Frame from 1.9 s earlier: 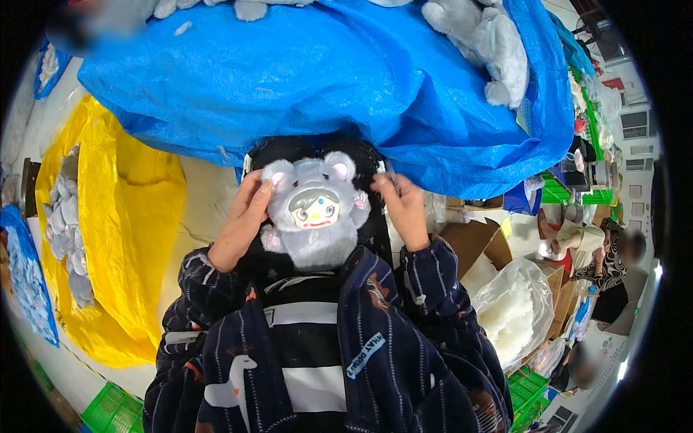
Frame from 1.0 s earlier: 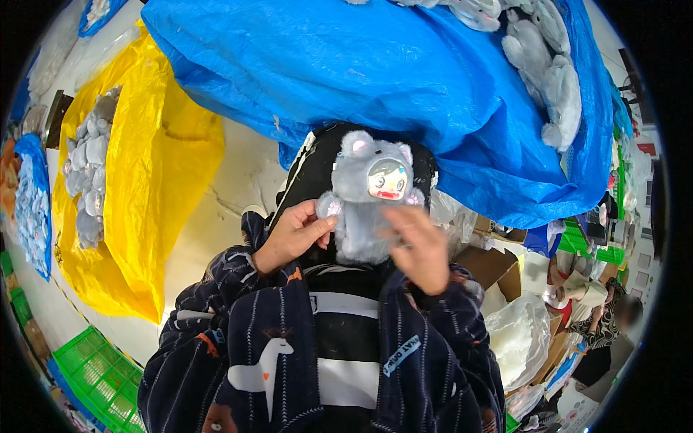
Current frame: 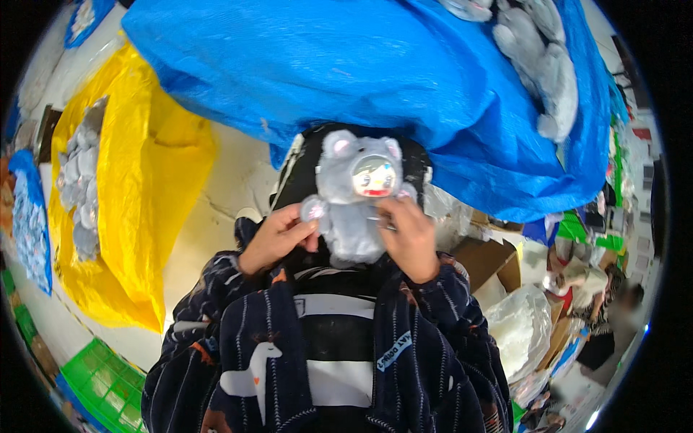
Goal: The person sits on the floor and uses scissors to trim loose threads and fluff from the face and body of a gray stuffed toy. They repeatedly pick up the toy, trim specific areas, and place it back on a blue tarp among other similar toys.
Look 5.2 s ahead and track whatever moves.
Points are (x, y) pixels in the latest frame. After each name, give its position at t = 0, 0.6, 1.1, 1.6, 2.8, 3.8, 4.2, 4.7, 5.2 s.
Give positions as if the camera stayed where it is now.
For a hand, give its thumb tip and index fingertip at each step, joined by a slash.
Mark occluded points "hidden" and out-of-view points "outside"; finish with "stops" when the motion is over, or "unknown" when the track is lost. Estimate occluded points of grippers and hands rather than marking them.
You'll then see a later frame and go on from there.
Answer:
gray stuffed toy: (357, 198) (357, 188) (356, 188) (363, 189) (345, 187) (278, 187) (191, 130) (272, 144) hidden
gray stuffed toy: (558, 89) (558, 89) (558, 89) (558, 89) (558, 89) (558, 89) (560, 80) (558, 90) (518, 146)
small metal scissors: (384, 219) (422, 204) (413, 201) (392, 228) (397, 220) (382, 212) (565, 108) (551, 108) (579, 201)
left hand: (313, 225)/(317, 223) (379, 243)/(394, 210) (367, 257)/(384, 233) (335, 223)/(333, 220) (337, 223)/(340, 187) (234, 205)/(234, 185) (189, 172)/(183, 152) (268, 195)/(264, 173) (243, 203)/(210, 127)
right hand: (380, 221)/(382, 203) (418, 210)/(428, 199) (415, 208)/(424, 197) (380, 232)/(381, 228) (377, 222)/(374, 207) (375, 205)/(382, 174) (544, 96)/(566, 88) (546, 105)/(555, 101) (566, 193)/(575, 171)

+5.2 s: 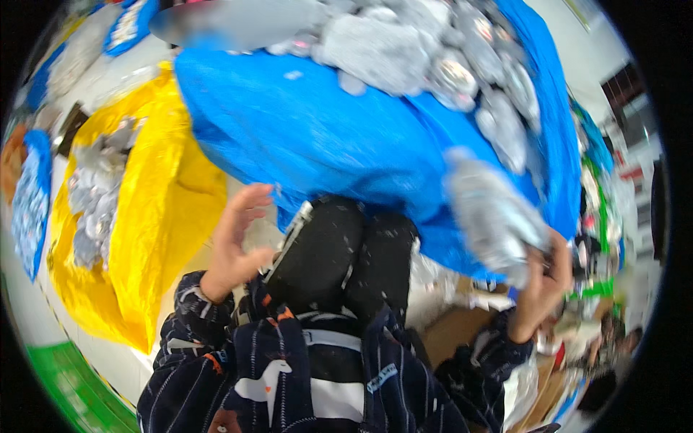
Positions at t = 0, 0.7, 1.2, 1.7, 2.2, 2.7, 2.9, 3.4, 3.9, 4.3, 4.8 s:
gray stuffed toy: (494, 219) (368, 291) (380, 298) (384, 285) (389, 292) (374, 302) (374, 292) (371, 270) (379, 278) stops
small metal scissors: (545, 255) (422, 292) (426, 306) (378, 305) (360, 318) (412, 271) (399, 292) (407, 294) (423, 276) (427, 269) (402, 273)
left hand: (272, 248)/(254, 183) (343, 310)/(356, 278) (353, 307)/(368, 281) (369, 305)/(377, 277) (364, 312)/(373, 289) (345, 307)/(357, 297) (352, 306)/(364, 290) (343, 281)/(358, 239) (399, 253)/(397, 250) (395, 264)/(396, 258) (394, 251)/(391, 247)
right hand: (533, 251)/(541, 232) (406, 294)/(401, 293) (408, 299)/(414, 295) (385, 311)/(383, 290) (375, 320)/(378, 307) (401, 281)/(397, 284) (390, 291)/(392, 284) (399, 292)/(403, 284) (412, 282)/(415, 270) (419, 278)/(427, 265) (401, 283)/(411, 267)

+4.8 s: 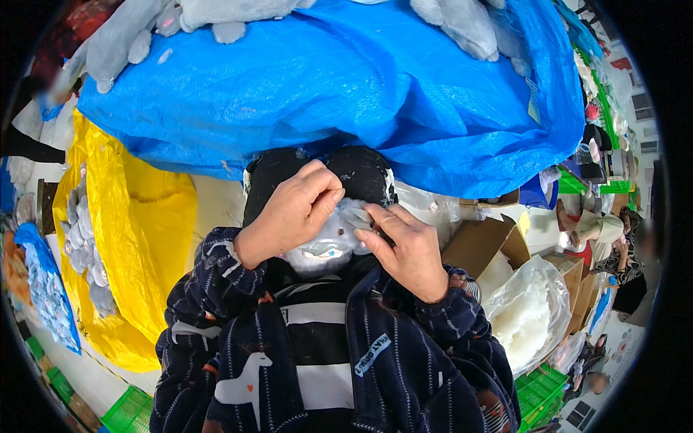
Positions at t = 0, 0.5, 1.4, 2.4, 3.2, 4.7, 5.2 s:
gray stuffed toy: (329, 238) (330, 240) (321, 229) (321, 227) (321, 227) (329, 209) (333, 213)
small metal scissors: (361, 221) (362, 224) (375, 198) (339, 208) (337, 209) (400, 225) (365, 230)
left hand: (340, 199)/(336, 195) (341, 201)/(336, 198) (294, 208)/(296, 198) (300, 194)/(307, 190) (304, 190)/(309, 188) (355, 256)/(366, 234) (294, 241)/(294, 218)
right hand: (363, 235)/(371, 211) (361, 239)/(368, 212) (360, 202)/(359, 196) (346, 222)/(341, 198) (331, 215)/(329, 194) (390, 226)/(393, 216) (364, 240)/(361, 213)

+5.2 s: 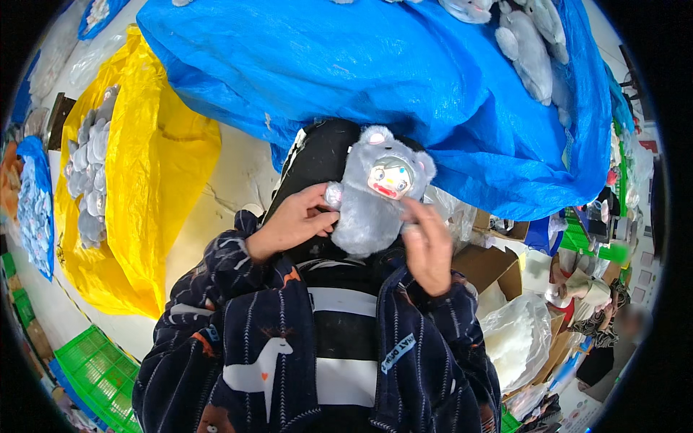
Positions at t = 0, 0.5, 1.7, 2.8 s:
gray stuffed toy: (376, 195) (347, 176) (343, 191) (348, 202)
small metal scissors: (409, 216) (346, 191) (345, 156) (342, 167)
left hand: (331, 211)/(334, 190) (316, 184)/(319, 171) (334, 175)/(325, 183) (346, 189)/(335, 191)
right hand: (406, 226)/(409, 199) (343, 204)/(342, 188) (356, 167)/(349, 140) (364, 166)/(344, 149)

